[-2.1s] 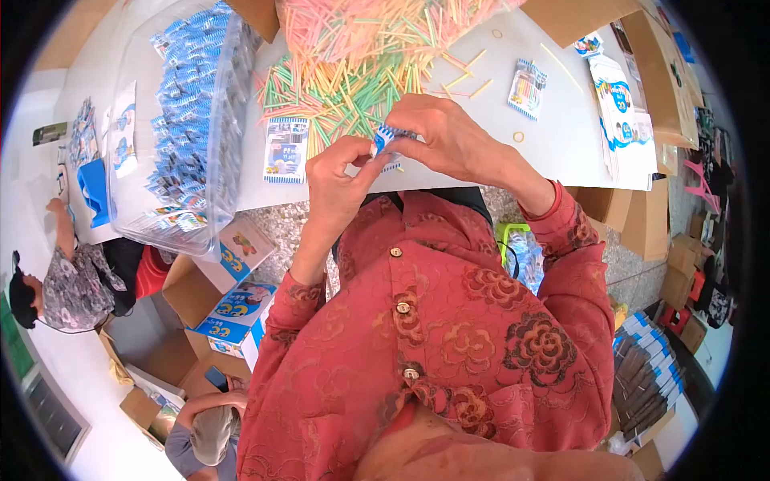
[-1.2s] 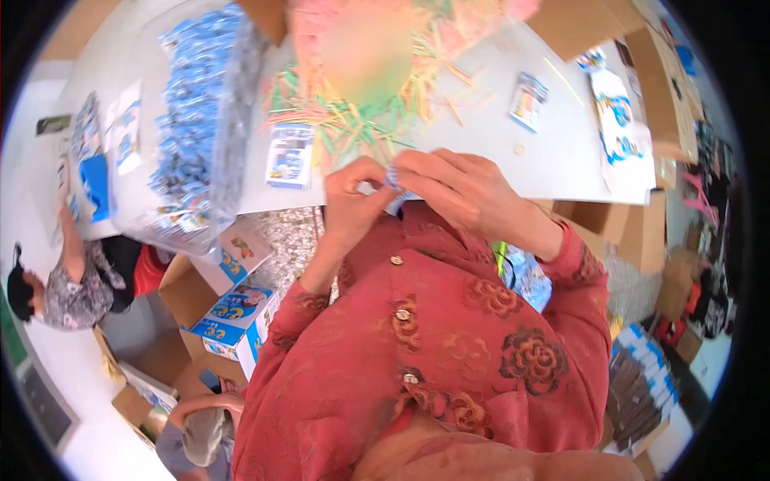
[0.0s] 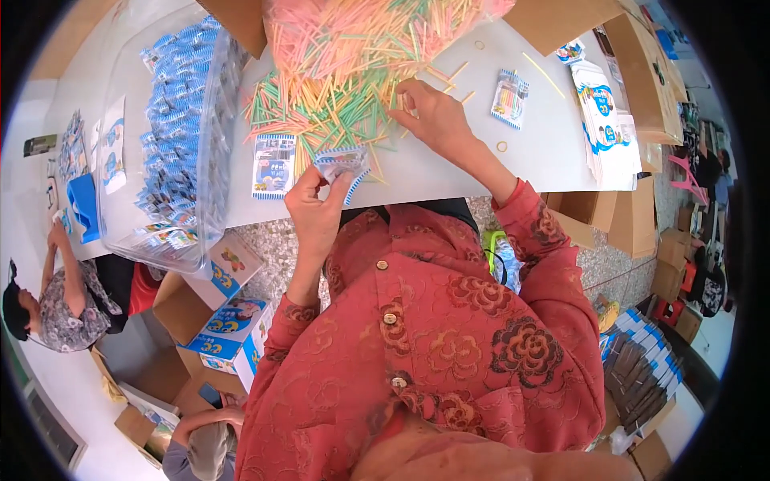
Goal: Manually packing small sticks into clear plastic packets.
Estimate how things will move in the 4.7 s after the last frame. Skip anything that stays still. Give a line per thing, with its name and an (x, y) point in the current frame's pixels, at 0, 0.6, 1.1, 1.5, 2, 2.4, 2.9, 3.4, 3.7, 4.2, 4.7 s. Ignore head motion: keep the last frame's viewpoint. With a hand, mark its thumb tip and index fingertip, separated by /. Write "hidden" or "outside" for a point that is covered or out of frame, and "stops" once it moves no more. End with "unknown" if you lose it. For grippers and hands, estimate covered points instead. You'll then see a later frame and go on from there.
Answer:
clear packet with blue striped edges: (343, 170) (321, 174) (328, 175) (329, 174) (351, 172) (371, 164) (371, 163) (378, 154) (378, 147) (370, 152) (344, 143)
bunch of green sticks: hidden hidden (343, 123) (363, 94) (416, 111) (413, 132) (399, 135) (394, 134) (383, 136) (379, 141) (348, 134)
left hand: (346, 177)/(342, 169) (322, 180)/(319, 171) (328, 182)/(324, 170) (331, 180)/(327, 168) (350, 176)/(347, 169) (369, 175)/(366, 168) (369, 174)/(365, 165) (375, 165)/(370, 158) (374, 164)/(369, 153) (367, 164)/(364, 153) (338, 159)/(334, 151)
right hand: (401, 108)/(402, 93) (372, 126)/(353, 112) (357, 128)/(352, 119) (368, 100)/(359, 88) (407, 120)/(405, 105) (402, 147)/(393, 136) (393, 150)/(384, 136) (394, 146)/(386, 128) (390, 128)/(378, 120) (389, 103)/(372, 96) (364, 127)/(335, 115)

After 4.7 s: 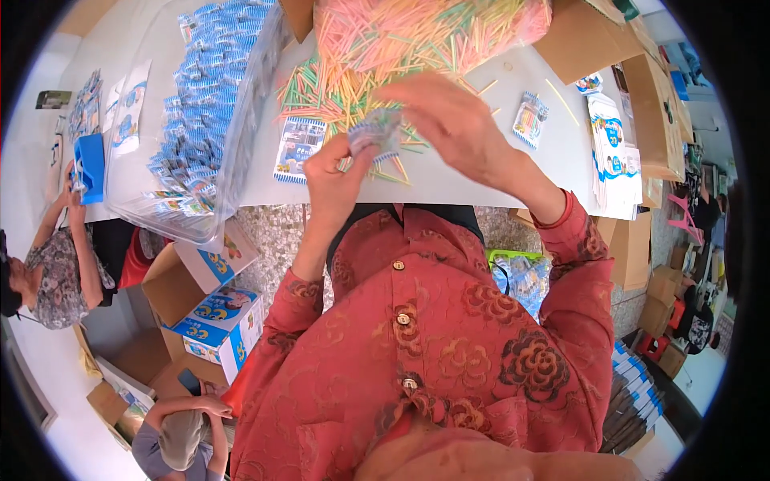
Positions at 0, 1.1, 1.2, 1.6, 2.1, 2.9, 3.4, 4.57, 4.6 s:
clear packet with blue striped edges: (377, 136) (369, 142) (370, 142) (379, 153) (375, 152) (376, 149) (380, 132) (394, 153) (398, 152)
bunch of green sticks: (383, 129) (374, 136) (376, 136) hidden hidden hidden (381, 141) (395, 158) (399, 157)
small pinch of pale green and yellow sticks: hidden (418, 154) (436, 117) (396, 117) (383, 127) hidden hidden hidden hidden
left hand: (369, 151)/(366, 143) (358, 155)/(353, 150) (359, 156)/(354, 149) (370, 161)/(367, 152) (371, 161)/(371, 151) (366, 153)/(370, 146) (356, 139)/(367, 133) (397, 171)/(392, 152) (398, 169)/(393, 151)
right hand: (408, 120)/(386, 103) (424, 155)/(416, 147) (424, 130)/(422, 123) (400, 130)/(395, 114) (388, 142)/(385, 131) (384, 133)/(360, 111) (404, 133)/(404, 127) (413, 163)/(408, 146) (421, 161)/(414, 144)

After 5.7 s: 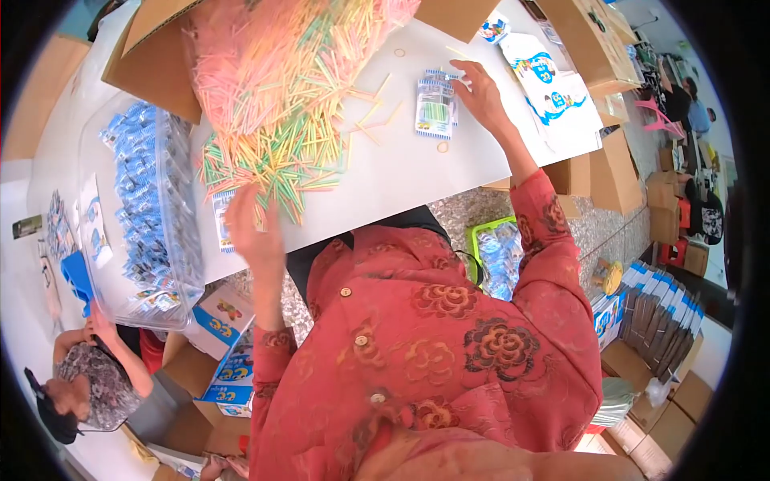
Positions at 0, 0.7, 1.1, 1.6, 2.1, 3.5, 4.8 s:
clear packet with blue striped edges: (434, 113) (435, 109) (437, 99) (410, 117) stops
clear packet with blue striped edges: (225, 220) (225, 220) (225, 220) (225, 220) (231, 213) (293, 223) (299, 205)
left hand: (275, 206)/(257, 187) (441, 168)/(442, 129) (443, 167)/(443, 129) (241, 218)/(211, 212) (248, 216)/(218, 210) (300, 220)/(294, 218) (318, 209)/(310, 214)
right hand: (454, 83)/(454, 65) (452, 79)/(442, 72) (464, 80)/(452, 69) (451, 82)/(443, 71) (379, 129)/(364, 125) (304, 204)/(307, 197) (310, 177)/(313, 172)

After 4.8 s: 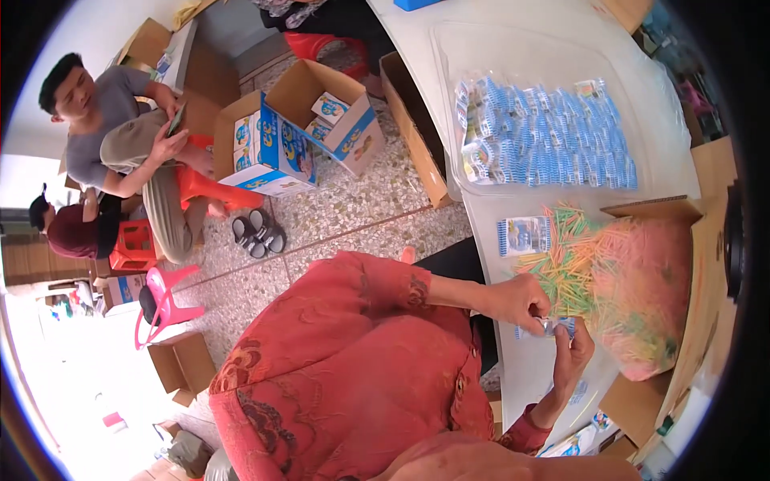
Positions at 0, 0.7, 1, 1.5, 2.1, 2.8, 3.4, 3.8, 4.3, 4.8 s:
clear packet with blue striped edges: (549, 327) (543, 308) (547, 319) (530, 341) (523, 325) (515, 256) (513, 255) (515, 256) (516, 265) (527, 285)
bunch of yellow and green sticks: hidden hidden hidden hidden hidden hidden hidden (512, 264) (544, 281) (575, 354)
left hand: (535, 333)/(528, 320) (528, 312)/(522, 305) (523, 314)/(520, 308) (511, 327)/(518, 327) (506, 310)/(511, 307) (498, 257)/(497, 248) (496, 258)/(495, 249) (496, 260)/(495, 251) (498, 265)/(499, 257) (507, 282)/(506, 272)
right hand: (558, 327)/(559, 328) (559, 334)/(577, 324) (544, 336)/(557, 330) (519, 351)/(529, 344) (524, 337)/(534, 327) (521, 307)/(525, 280) (519, 289)/(524, 276) (513, 280)/(520, 273) (543, 290)/(546, 287) (569, 348)/(572, 346)

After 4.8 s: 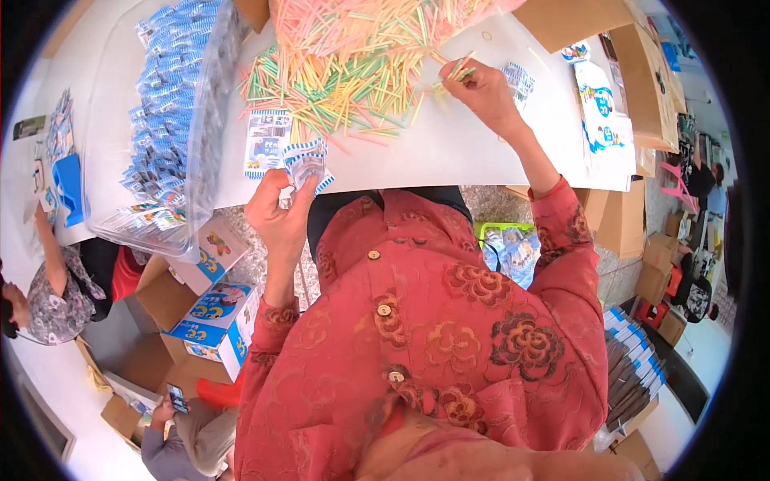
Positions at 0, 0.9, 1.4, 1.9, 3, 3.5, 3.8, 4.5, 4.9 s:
clear packet with blue striped edges: (306, 167) (388, 147) (403, 150) (406, 157) (401, 149) (405, 140) (408, 139) (399, 116) (384, 92)
bunch of yellow and green sticks: (455, 75) (480, 83) (452, 110) (452, 111) (478, 99) (460, 158) (455, 169) (434, 93) (397, 60)
left hand: (311, 179)/(296, 182) (377, 162)/(368, 157) (389, 162)/(383, 155) (394, 167)/(387, 156) (396, 167)/(393, 157) (401, 157)/(393, 151) (405, 155)/(397, 149) (398, 126)/(389, 122) (382, 101)/(374, 98)
right hand: (443, 82)/(442, 77) (461, 97)/(455, 90) (439, 127)/(429, 124) (437, 123)/(429, 121) (451, 117)/(447, 111) (452, 149)/(446, 136) (449, 167)/(437, 152) (418, 99)/(412, 93) (399, 54)/(382, 65)

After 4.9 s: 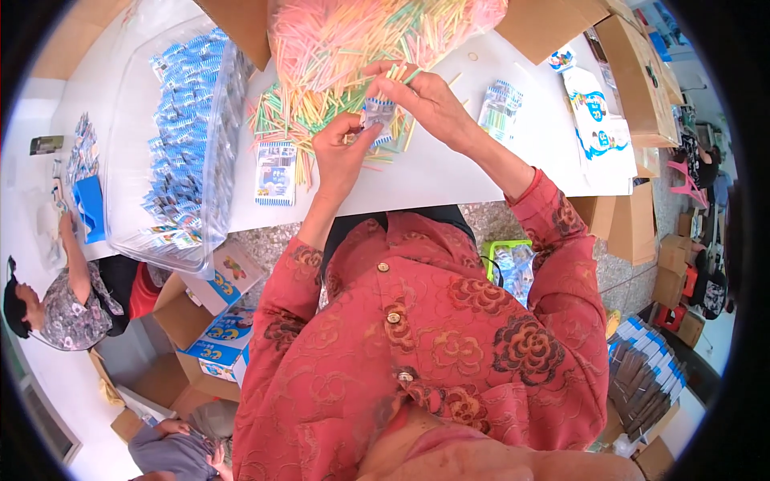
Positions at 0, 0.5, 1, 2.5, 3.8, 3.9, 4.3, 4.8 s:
clear packet with blue striped edges: (378, 121) (375, 126) (371, 131) (363, 170) (367, 180) (369, 181) (378, 175) (381, 174)
bunch of yellow and green sticks: (383, 91) (377, 120) (373, 135) (366, 171) hidden hidden hidden hidden
single pale stick: hidden hidden hidden (424, 120) (387, 158) (386, 159) (372, 176) hidden
left hand: (376, 130)/(369, 128) (376, 132)/(370, 129) (376, 140)/(374, 130) (361, 183)/(358, 171) (373, 181)/(367, 174) stops
right hand: (383, 86)/(371, 97) (374, 93)/(351, 91) (363, 118)/(339, 99) (439, 121)/(435, 114) (388, 169)/(381, 162) (386, 172)/(380, 165) (383, 177)/(372, 170) (389, 177)/(373, 164)

